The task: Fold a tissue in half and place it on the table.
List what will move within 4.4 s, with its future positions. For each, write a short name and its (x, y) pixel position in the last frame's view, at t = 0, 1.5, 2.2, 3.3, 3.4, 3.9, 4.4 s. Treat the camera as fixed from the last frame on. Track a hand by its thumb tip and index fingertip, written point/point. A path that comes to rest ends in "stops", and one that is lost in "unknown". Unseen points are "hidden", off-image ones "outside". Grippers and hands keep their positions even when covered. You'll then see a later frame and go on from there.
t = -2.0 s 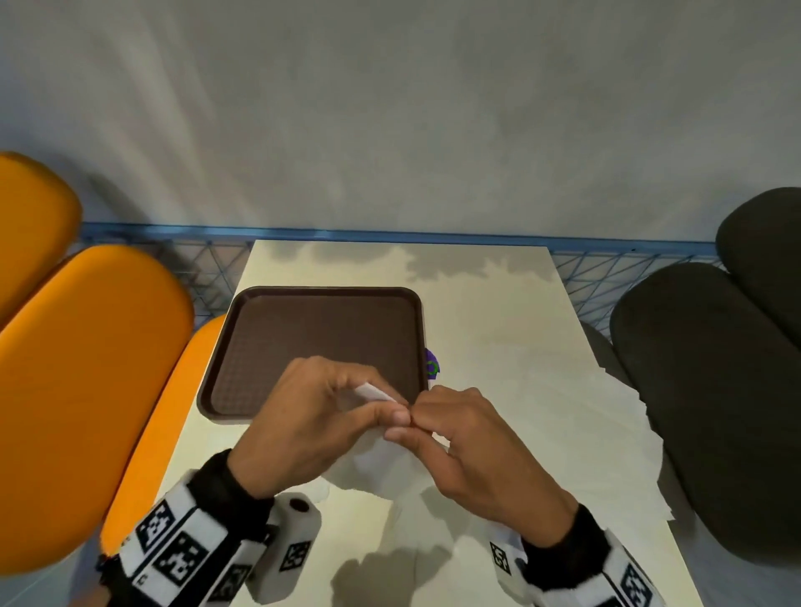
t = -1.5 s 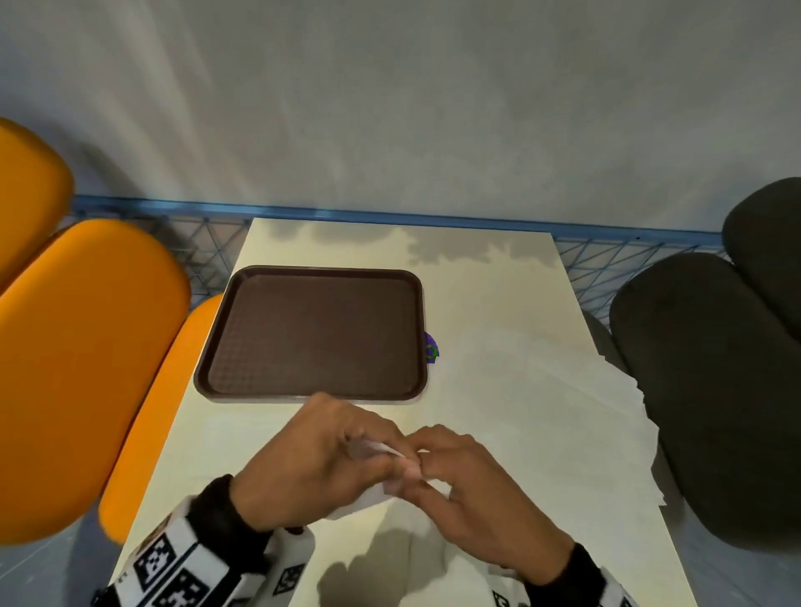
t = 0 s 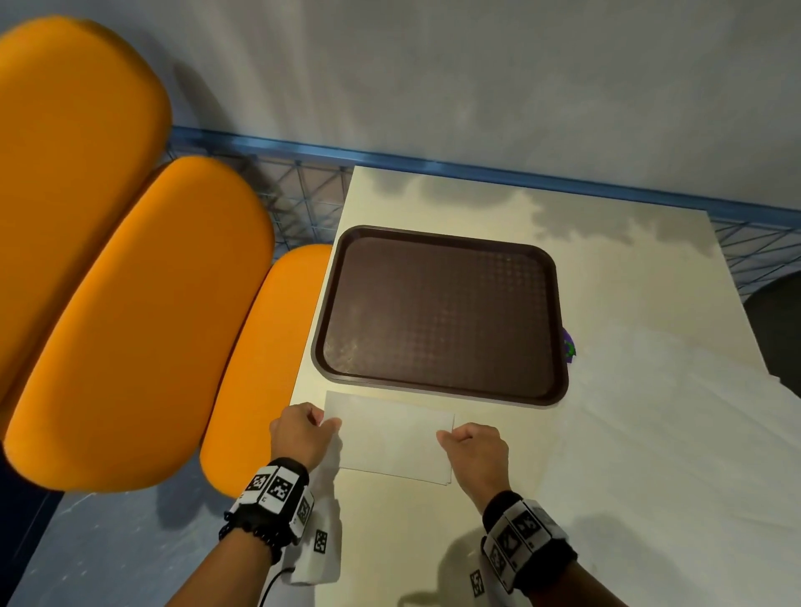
white paper tissue: hidden hidden (742, 494) (691, 540) (681, 544) (670, 454) (687, 470)
left hand: (336, 418)/(324, 434) (481, 487)/(466, 438) (628, 544)/(614, 498) (641, 424)/(627, 431) (622, 434)/(609, 442) (666, 407)/(668, 401) (610, 392)/(617, 373)
right hand: (440, 430)/(446, 451) (659, 510)/(670, 497) (716, 476)/(720, 480) (750, 581)/(727, 562) (746, 603)/(720, 580) (747, 553)/(774, 526) (780, 474)/(740, 443)

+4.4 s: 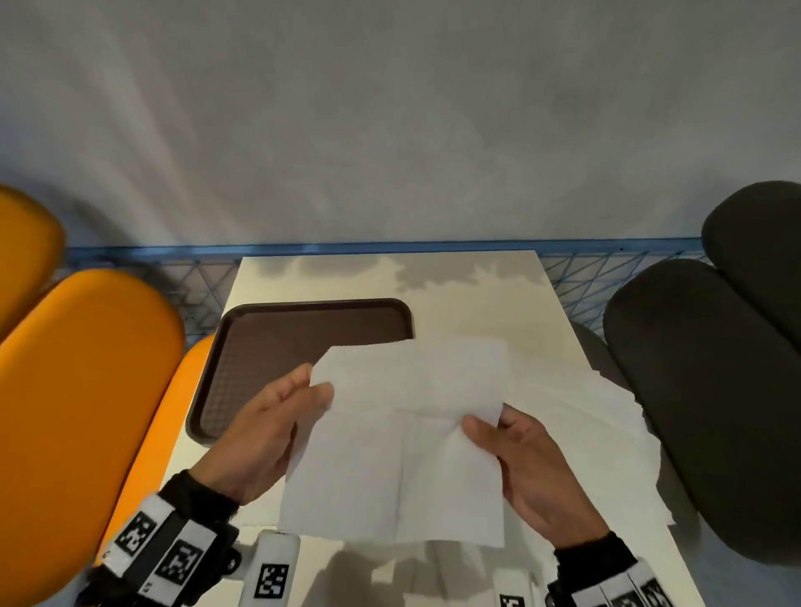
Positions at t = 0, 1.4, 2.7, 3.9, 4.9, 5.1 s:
white paper tissue: (403, 438) (344, 498) (239, 541) (227, 476) (270, 486) (270, 486)
left hand: (331, 388)/(351, 375) (370, 469)/(389, 436) (242, 507)/(253, 505) (220, 478)/(197, 473) (254, 504)/(229, 458) (271, 519)/(260, 464)
right hand: (465, 426)/(450, 411) (379, 463)/(377, 464) (316, 548)/(331, 553) (304, 469)/(318, 467) (324, 505)/(332, 457) (324, 513)/(320, 462)

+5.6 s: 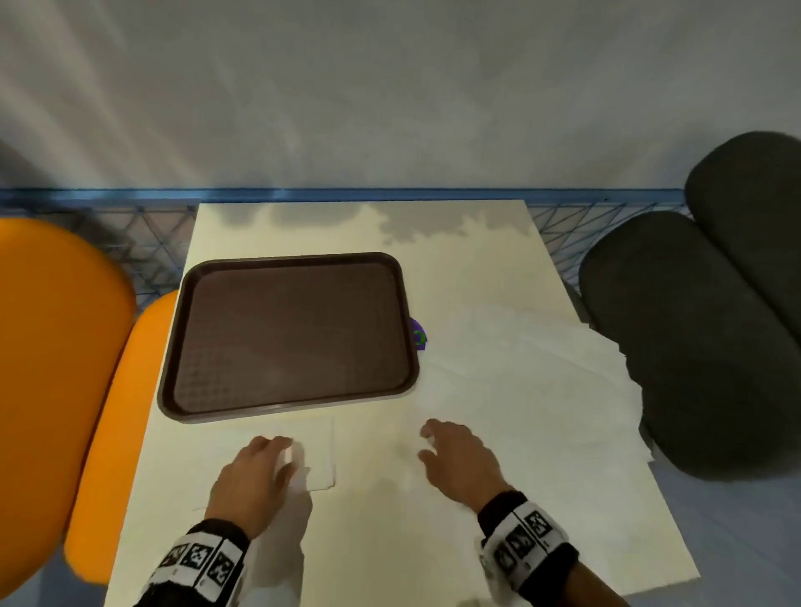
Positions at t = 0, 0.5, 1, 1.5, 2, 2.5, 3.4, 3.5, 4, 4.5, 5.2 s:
white paper tissue: hidden (533, 450) (574, 428) (484, 424) (464, 415) (439, 460) (371, 469) (398, 464) (380, 526) (277, 464) (278, 460)
left hand: (298, 465)/(297, 446) (478, 522)/(478, 476) (532, 458)/(519, 411) (437, 394)/(419, 362) (398, 420)/(398, 365) (399, 400)/(396, 399) (404, 437)/(410, 442) (465, 492)/(464, 489) (381, 508)/(368, 504) (212, 458)/(195, 481) (216, 453)/(198, 470)
right hand: (422, 448)/(422, 425) (530, 459)/(544, 458) (636, 383)/(635, 382) (579, 413)/(556, 391) (546, 431)/(544, 418) (603, 445)/(581, 458) (505, 480)/(498, 458) (470, 524)/(458, 447) (386, 515)/(431, 525) (308, 451)/(319, 467) (318, 437)/(327, 454)

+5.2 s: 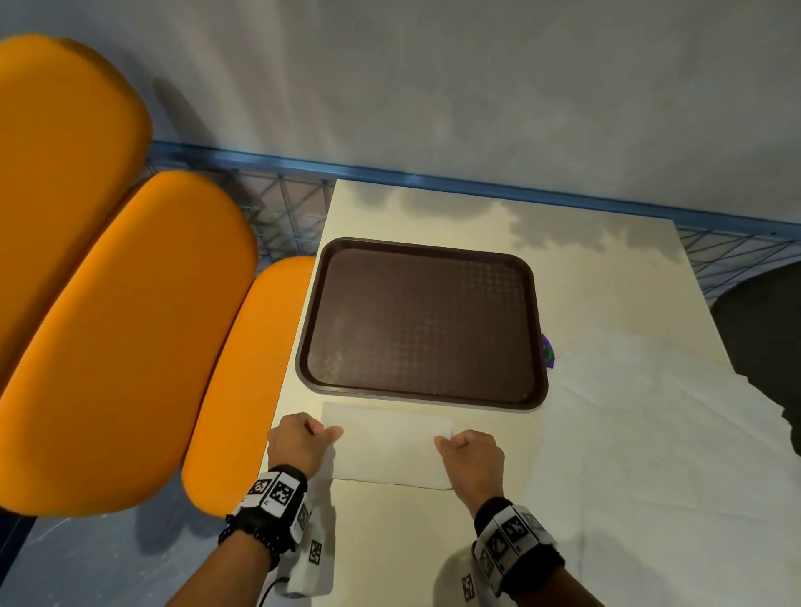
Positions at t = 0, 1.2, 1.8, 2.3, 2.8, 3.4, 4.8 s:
white paper tissue: (388, 446) (351, 437) stops
white paper tissue: hidden hidden (665, 517) (719, 560) (596, 555) (604, 510) (679, 565)
left hand: (340, 427)/(323, 440) (626, 558)/(626, 549) (671, 503)/(648, 504) (704, 539)/(701, 512) (611, 554)/(605, 499) (526, 477)/(543, 454) (614, 483)/(611, 441)
right hand: (437, 435)/(447, 455) (690, 553)/(689, 537) (699, 559)/(689, 538) (751, 555)/(698, 527) (687, 541)/(593, 504) (658, 495)/(642, 457) (800, 558)/(782, 524)

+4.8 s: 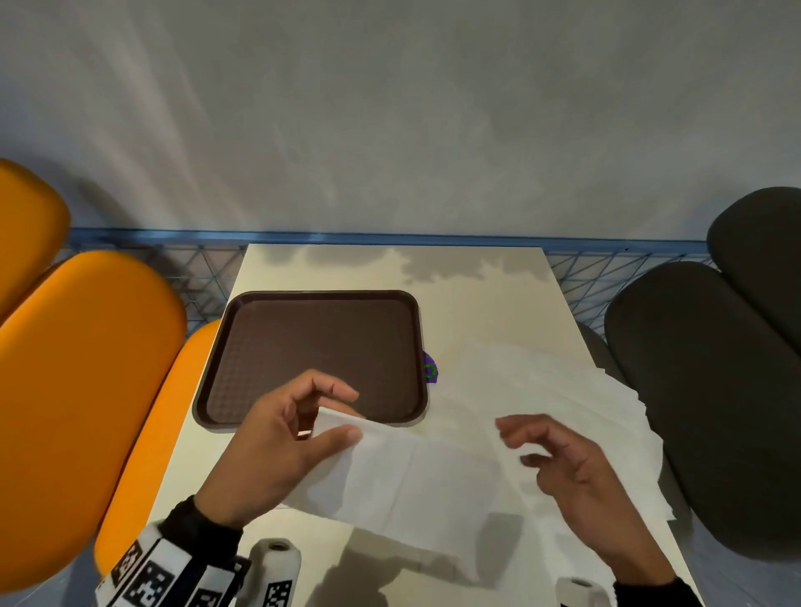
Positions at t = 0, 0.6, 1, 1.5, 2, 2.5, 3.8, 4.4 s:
white paper tissue: (400, 491) (365, 492) (359, 497) (325, 552) (279, 497) (277, 471) stops
left hand: (357, 436)/(352, 403) (404, 470)/(401, 447) (353, 441)/(354, 447) (294, 487)/(297, 456) (233, 478)/(234, 497) (224, 468)/(214, 489) (221, 452)/(204, 472) (271, 486)/(255, 435)
right hand: (541, 486)/(512, 457) (390, 457)/(393, 481) (475, 498)/(476, 503) (367, 534)/(407, 553) (332, 491)/(351, 503) (330, 458)/(329, 472) (331, 454)/(339, 469) (286, 495)/(324, 441)

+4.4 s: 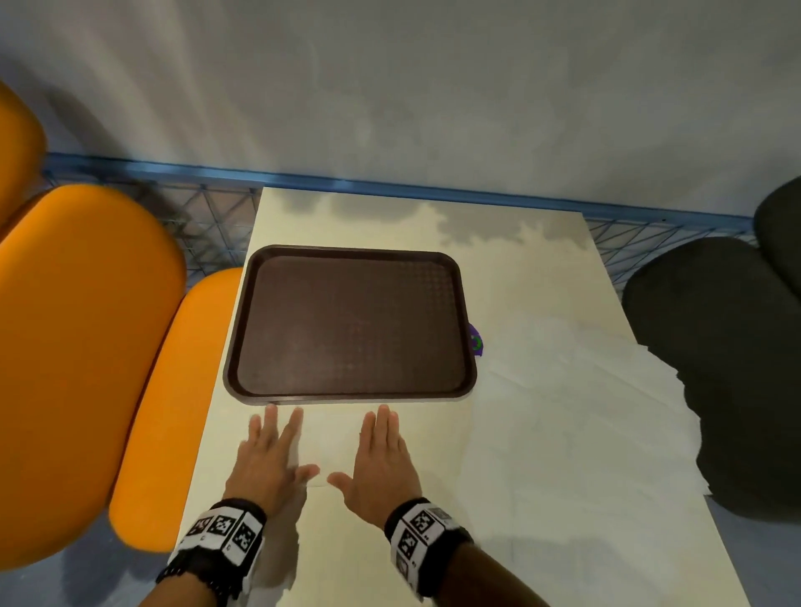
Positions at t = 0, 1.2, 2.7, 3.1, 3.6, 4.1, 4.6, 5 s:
white paper tissue: hidden (576, 429) (569, 454) (543, 516) (553, 443) (577, 429) (595, 513) (565, 510)
left hand: (317, 461)/(294, 407) (555, 523)/(548, 480) (551, 455)/(545, 450) (541, 481)/(550, 461) (433, 380)/(535, 395) (501, 431)/(517, 399) (465, 414)/(509, 431) (650, 557)/(579, 548)
right hand: (336, 471)/(370, 415) (629, 433)/(618, 428) (586, 486)/(574, 467) (609, 480)/(588, 371) (622, 408)/(593, 406) (667, 465)/(645, 441) (658, 460)/(696, 492) (560, 517)/(532, 502)

